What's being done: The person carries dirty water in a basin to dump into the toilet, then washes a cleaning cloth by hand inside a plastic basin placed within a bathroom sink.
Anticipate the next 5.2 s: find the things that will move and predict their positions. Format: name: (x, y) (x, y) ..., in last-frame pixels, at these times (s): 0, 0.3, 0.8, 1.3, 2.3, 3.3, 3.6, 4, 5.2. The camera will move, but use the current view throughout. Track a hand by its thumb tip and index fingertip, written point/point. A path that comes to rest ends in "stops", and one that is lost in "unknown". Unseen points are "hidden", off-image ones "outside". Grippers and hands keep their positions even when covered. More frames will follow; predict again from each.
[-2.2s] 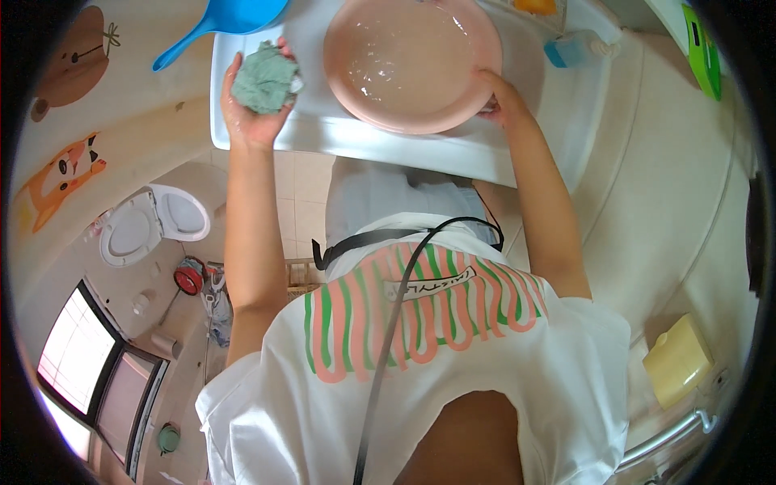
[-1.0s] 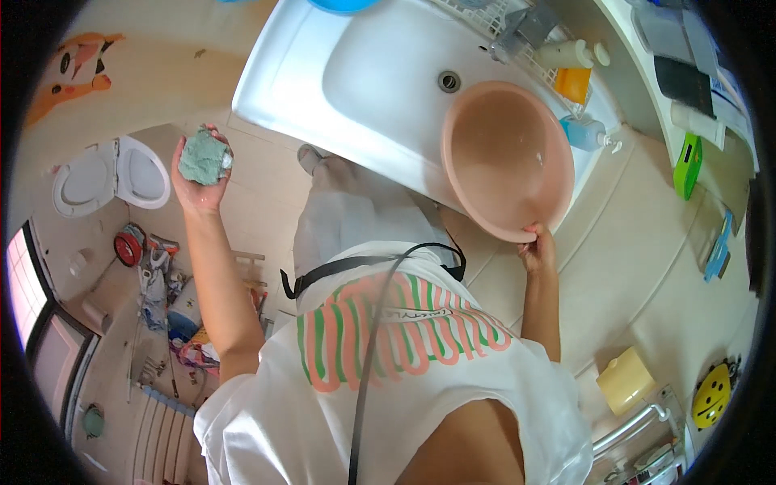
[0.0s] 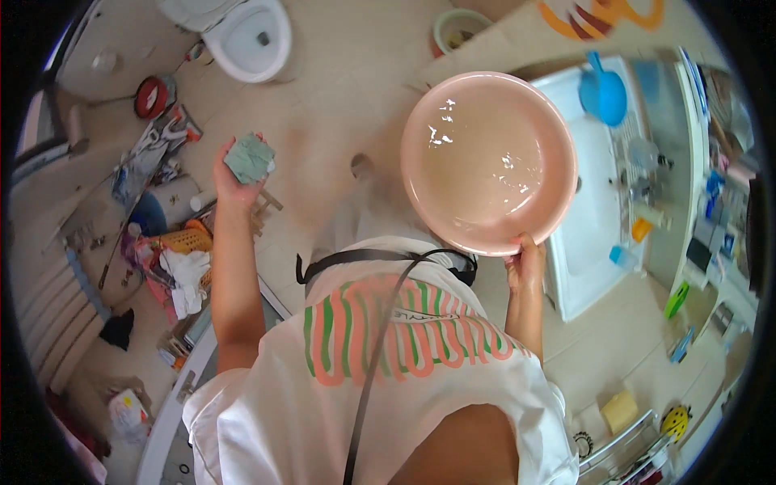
pink plastic basin: (489, 164) (381, 93) (301, 35) (287, 12) outside outside (291, 42) (418, 170) (589, 204)
green cleaning cloth: (250, 159) (207, 197) (200, 216) (195, 202) (190, 207) (171, 236) (168, 195) (192, 118) (563, 130)
left hand: (237, 143)/(256, 134) (190, 189)/(201, 174) (183, 212)/(193, 203) (181, 198)/(193, 192) (173, 204)/(183, 197) (157, 234)/(163, 224) (157, 185)/(166, 179) (188, 102)/(202, 103) (580, 108)/(576, 120)
right hand: (521, 234)/(524, 226) (442, 139)/(444, 132) (337, 43)/(343, 35) (311, 15)/(318, 9) outside (244, 10)/outside (317, 74)/(317, 75) (434, 234)/(435, 226) (594, 247)/(595, 255)

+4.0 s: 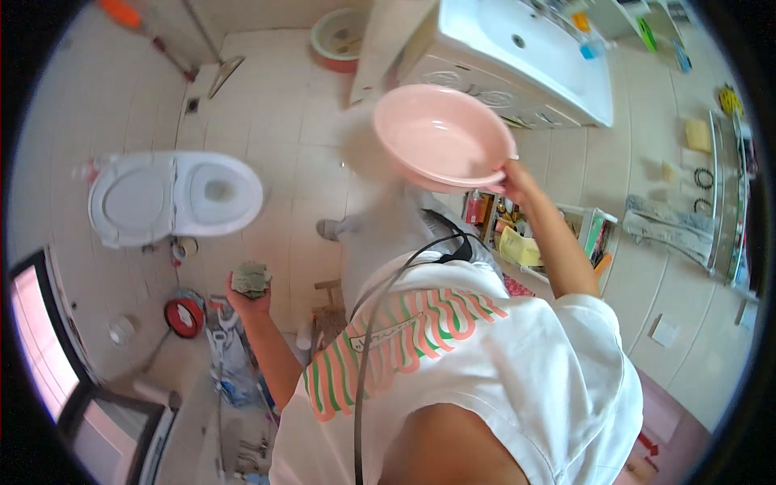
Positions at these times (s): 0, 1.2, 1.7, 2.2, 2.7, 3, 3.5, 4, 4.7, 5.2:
pink plastic basin: (445, 138) (544, 46) (559, 35) (512, 56) (530, 45) stops
green cleaning cloth: (250, 279) (492, 21) (507, 17) (500, 16) (542, 30) (535, 32) (519, 38) (533, 34) (527, 48) (522, 42)
left hand: (233, 272)/(244, 261) outside/(488, 6) outside/(503, 6) outside/(495, 3) (541, 17)/(534, 23) (524, 23)/(524, 33) (514, 14)/(514, 25) (522, 19)/(509, 22) (525, 30)/(520, 34) (524, 26)/(517, 32)
right hand: (498, 164)/(490, 160) (576, 67)/(582, 71) outside (555, 70)/(552, 68) (566, 56)/(573, 50) (542, 27)/(537, 26) (527, 25)/(520, 29) (544, 30)/(542, 26) (519, 29)/(515, 31) (526, 21)/(522, 27)

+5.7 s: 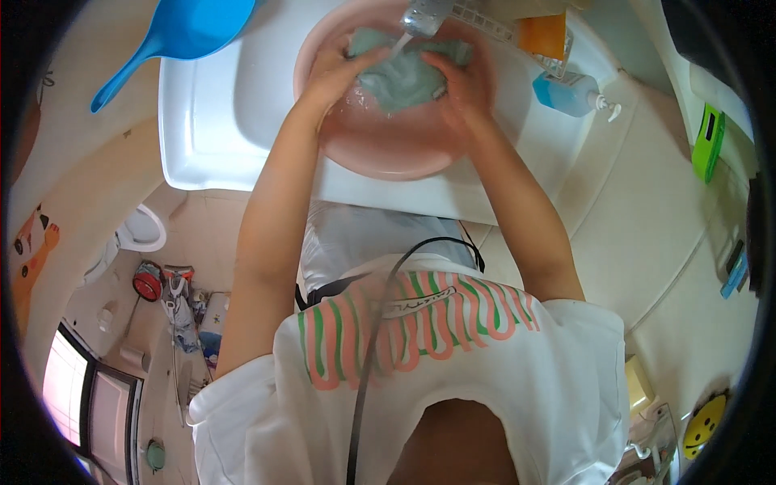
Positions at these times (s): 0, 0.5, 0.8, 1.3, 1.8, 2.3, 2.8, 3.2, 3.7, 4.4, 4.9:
green cleaning cloth: (403, 73) (416, 76) (390, 75) (366, 70) (393, 64) (392, 70) (399, 73) (396, 54) (394, 58) (405, 62) (380, 66)
left hand: (387, 46)/(380, 38) (393, 53)/(391, 50) (365, 40)/(361, 47) (354, 39)/(356, 50) (372, 35)/(386, 45) (381, 27)/(371, 24) (400, 44)/(393, 36) (392, 50)/(378, 39) (372, 31)/(381, 38) (392, 50)/(396, 43) (351, 35)/(380, 26)
right hand: (436, 58)/(449, 34) (432, 67)/(440, 41) (410, 45)/(405, 41) (408, 24)/(389, 16) (387, 45)/(387, 43) (405, 48)/(383, 50) (426, 47)/(408, 49) (411, 46)/(410, 40) (390, 76)/(409, 44) (403, 52)/(409, 37) (416, 37)/(416, 37)

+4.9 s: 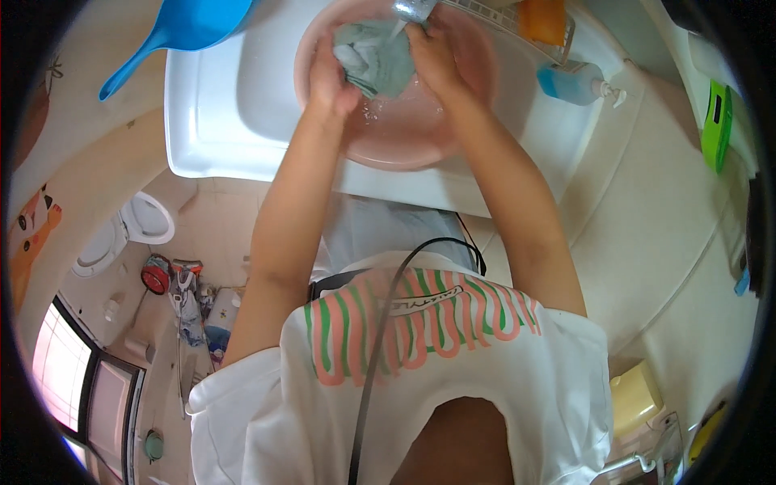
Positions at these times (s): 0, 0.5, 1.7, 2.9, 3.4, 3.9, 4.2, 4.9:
green cleaning cloth: (375, 58) (403, 55) (389, 50) (366, 80) (394, 82) (393, 83) (375, 82) (402, 55)
left hand: (343, 28)/(372, 20) (365, 45)/(368, 30) (382, 34)/(372, 22) (315, 59)/(361, 51) (327, 45)/(341, 52) (342, 90)/(326, 78) (327, 60)/(350, 54) (376, 23)/(399, 23)
right hand: (409, 29)/(410, 29) (442, 36)/(444, 21) (418, 46)/(413, 36) (433, 55)/(412, 54) (439, 57)/(443, 32) (447, 93)/(447, 69) (423, 71)/(415, 66) outside

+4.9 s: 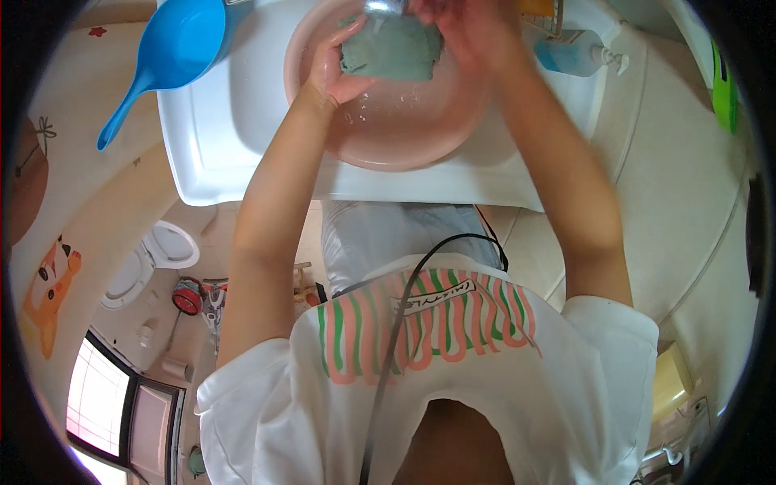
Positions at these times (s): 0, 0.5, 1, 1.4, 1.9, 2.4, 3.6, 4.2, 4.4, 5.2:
green cleaning cloth: (389, 48) (373, 50) (351, 49) (338, 69) (341, 55) (364, 59) (315, 89) (359, 55) (386, 50) (363, 52)
left hand: (355, 21)/(380, 17) (348, 28)/(378, 21) (316, 34)/(345, 21) (279, 53)/(323, 34) (284, 43)/(295, 47) (350, 40)/(371, 37) (263, 88)/(296, 71) (283, 45)/(306, 45) (332, 30)/(337, 33) (334, 29)/(354, 24)
right hand: outside (386, 63)/(398, 18) (347, 67)/(355, 27) (397, 23)/(380, 25) (412, 8)/outside (379, 30)/(383, 33) (348, 33)/(357, 28) (437, 30)/(432, 9) (459, 23)/(473, 12) (379, 26)/(383, 20)

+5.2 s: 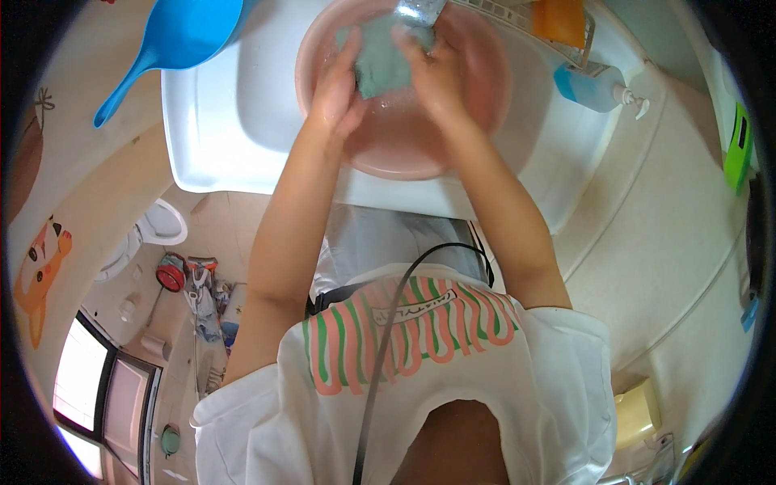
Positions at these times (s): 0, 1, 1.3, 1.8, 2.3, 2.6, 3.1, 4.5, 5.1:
green cleaning cloth: (383, 57) (386, 66) (380, 75) (362, 93) (382, 108) (391, 90) (394, 89) (496, 90) (482, 87)
left hand: (357, 29)/(378, 26) (342, 31)/(368, 30) (324, 46)/(367, 40) (339, 66)/(363, 48) (407, 90)/(421, 74) (425, 41)/(428, 46) (420, 15)/(445, 21) (366, 67)/(363, 40) (356, 93)/(351, 59)
right hand: (403, 33)/(408, 25) (443, 47)/(448, 24) (458, 26)/outside (360, 137)/(386, 60) (378, 145)/(368, 87) (365, 131)/(369, 69) (366, 117)/(377, 90) (479, 119)/(482, 119) (465, 117)/(464, 117)

